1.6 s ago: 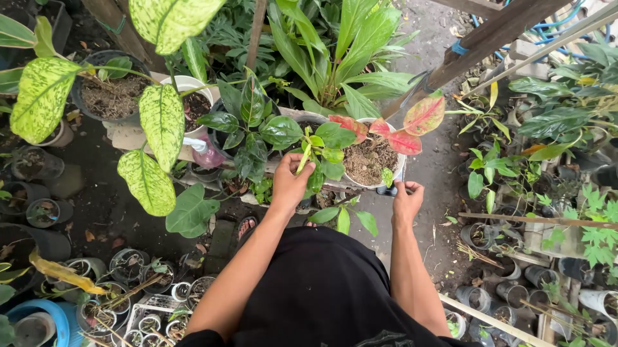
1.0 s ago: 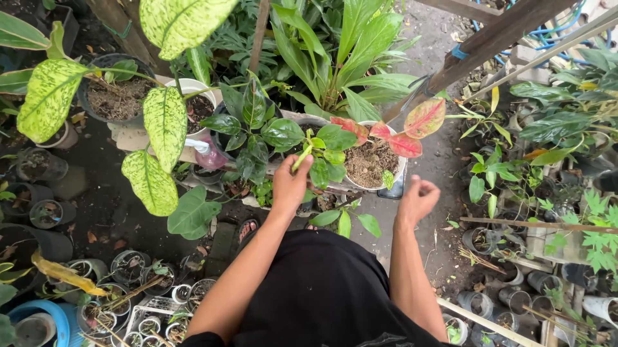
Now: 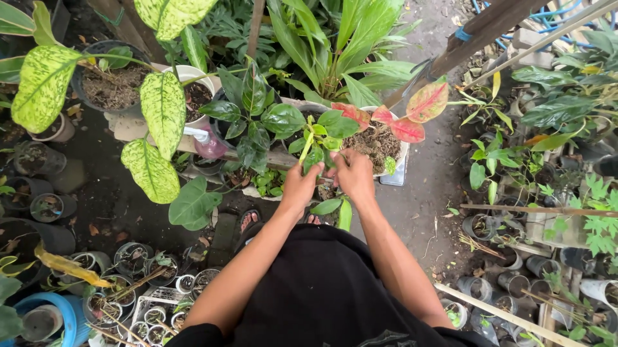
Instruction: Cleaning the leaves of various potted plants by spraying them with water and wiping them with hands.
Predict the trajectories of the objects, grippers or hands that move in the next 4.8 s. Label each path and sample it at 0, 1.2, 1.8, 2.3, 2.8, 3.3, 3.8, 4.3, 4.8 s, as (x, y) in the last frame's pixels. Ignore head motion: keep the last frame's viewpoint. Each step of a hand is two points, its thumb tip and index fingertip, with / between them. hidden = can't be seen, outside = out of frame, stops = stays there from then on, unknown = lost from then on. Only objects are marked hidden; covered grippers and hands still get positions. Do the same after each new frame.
pink spray bottle with white nozzle: (208, 143) (208, 143) (208, 143) (211, 160) (215, 178) (325, 208) (350, 193) (350, 198) (309, 194)
left hand: (319, 165)/(318, 163) (291, 156)/(302, 168) (250, 152)/(248, 151) (211, 146)/(188, 147) (225, 192)/(227, 176) (282, 198)/(285, 196) (298, 186)/(294, 178) (352, 209)/(333, 178) (334, 225)/(306, 184)
right hand: (330, 156)/(327, 165) (343, 156)/(343, 159) (253, 140)/(263, 129) (226, 161)/(222, 174) (188, 190)/(197, 140) (325, 195)/(324, 178) (345, 187)/(336, 170) (351, 187)/(346, 161) (297, 175)/(296, 159)

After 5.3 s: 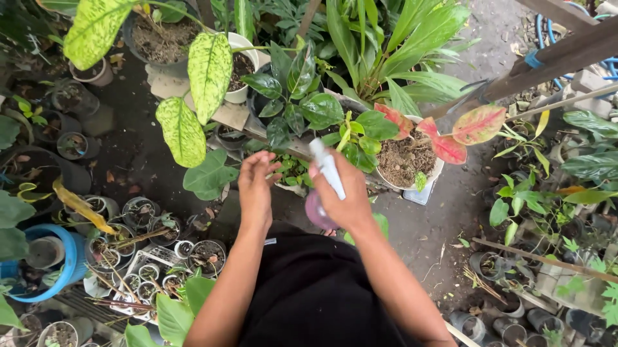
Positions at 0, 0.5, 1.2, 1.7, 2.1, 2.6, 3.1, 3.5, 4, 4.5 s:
pink spray bottle with white nozzle: (324, 196) (245, 161) (113, 76) (181, 159) (216, 136) (244, 118) stops
left hand: (264, 159)/(266, 153) (191, 157)/(231, 148) outside (233, 197)/(221, 149) (268, 137)/(246, 120) (339, 181)/(337, 171) (362, 155)/(353, 152) (358, 159)/(362, 150) (352, 163)/(356, 156) (347, 159)/(346, 162)
right hand: (314, 173)/(317, 158) (214, 134)/(219, 107) (83, 34)/(115, 22) (169, 162)/(167, 131) (257, 170)/(260, 164) (349, 168)/(362, 164) (368, 163)/(357, 170) (415, 212)/(423, 205) (415, 205)/(430, 197) (348, 168)/(354, 165)

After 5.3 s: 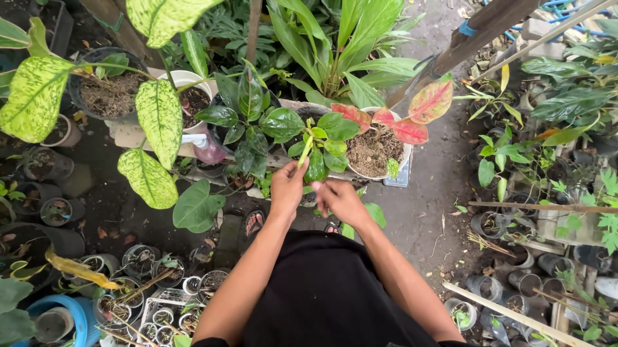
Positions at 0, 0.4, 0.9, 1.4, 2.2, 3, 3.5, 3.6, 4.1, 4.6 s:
left hand: (305, 162)/(308, 168) (317, 165)/(316, 164) (317, 165)/(317, 165) (324, 171)/(319, 165) (315, 167)/(318, 166) (310, 171)/(318, 162) (312, 167)/(313, 160) (315, 166)/(320, 161) (309, 171)/(318, 161) (320, 166)/(317, 160)
right hand: (314, 183)/(316, 201) (299, 234)/(302, 234) (300, 238)/(302, 238) (300, 240)/(303, 238) (349, 197)/(345, 195) (363, 193)/(368, 182) (363, 191)/(366, 184) (363, 191)/(367, 184) (366, 181)/(367, 177) (364, 186)/(374, 185)

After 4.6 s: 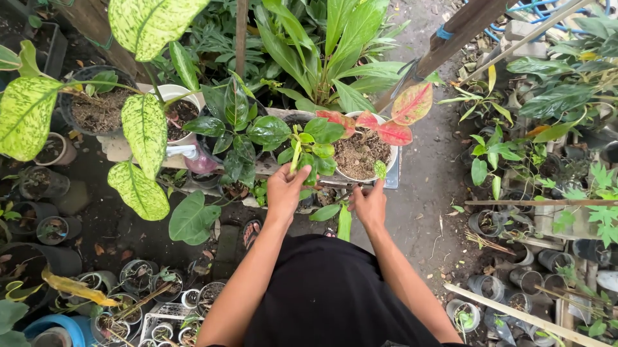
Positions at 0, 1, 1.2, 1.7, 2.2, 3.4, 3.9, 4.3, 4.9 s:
left hand: (310, 169)/(307, 163) (306, 172)/(303, 171) (309, 172)/(304, 173) (313, 177)/(307, 173) (305, 174)/(307, 177) (325, 175)/(324, 174) (319, 172)/(320, 171) (273, 162)/(281, 159) (323, 131)/(320, 123)
right hand: (356, 187)/(366, 186) (319, 170)/(310, 174) (314, 178)/(314, 182) (316, 185)/(314, 185) (329, 191)/(328, 187) (366, 196)/(391, 189) (357, 191)/(359, 190) (338, 163)/(338, 153) (328, 122)/(324, 117)

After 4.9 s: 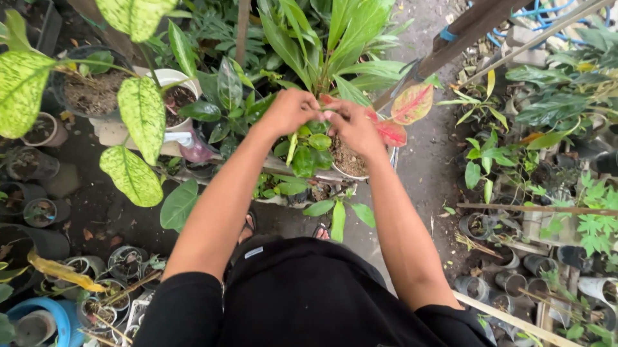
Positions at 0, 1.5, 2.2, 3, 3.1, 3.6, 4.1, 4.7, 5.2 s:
left hand: (322, 125)/(319, 117) (324, 129)/(323, 129) (289, 118)/(289, 111) (341, 97)/(345, 103) (345, 101)/(341, 101) (344, 115)/(340, 112) (332, 119)/(334, 119) (332, 118)/(334, 120) (333, 124)/(335, 117)
right hand: (328, 117)/(324, 111) (391, 167)/(398, 166) (369, 130)/(365, 131) (347, 100)/(351, 110) (343, 102)/(351, 109) (439, 108)/(441, 107) (369, 169)/(406, 143) (371, 167)/(397, 149) (370, 180)/(388, 169)

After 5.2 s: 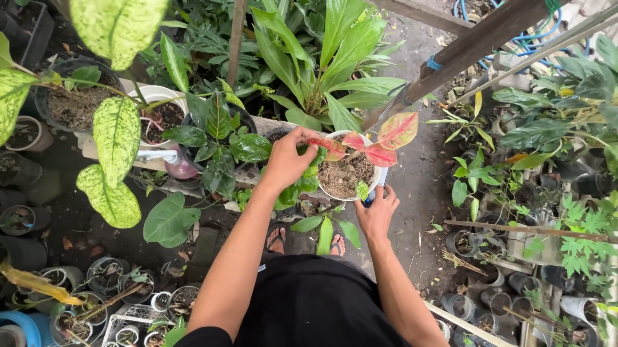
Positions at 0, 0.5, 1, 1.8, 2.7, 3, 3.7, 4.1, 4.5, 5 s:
left hand: (317, 148)/(318, 141) (319, 146)/(318, 143) (322, 149)/(317, 142) (316, 147)/(316, 144) (318, 146)/(317, 143) (317, 146)/(316, 144) (316, 145)/(317, 143) (315, 145)/(316, 144) (306, 149)/(317, 142) (243, 169)/(233, 162)
right hand: (354, 200)/(373, 189) (352, 191)/(380, 171) (351, 194)/(377, 180) (352, 200)/(370, 190) (352, 200)/(373, 186) (352, 200)/(374, 184) (365, 202)/(391, 187) (350, 201)/(386, 180) (355, 191)/(383, 172) (290, 186)/(299, 154)

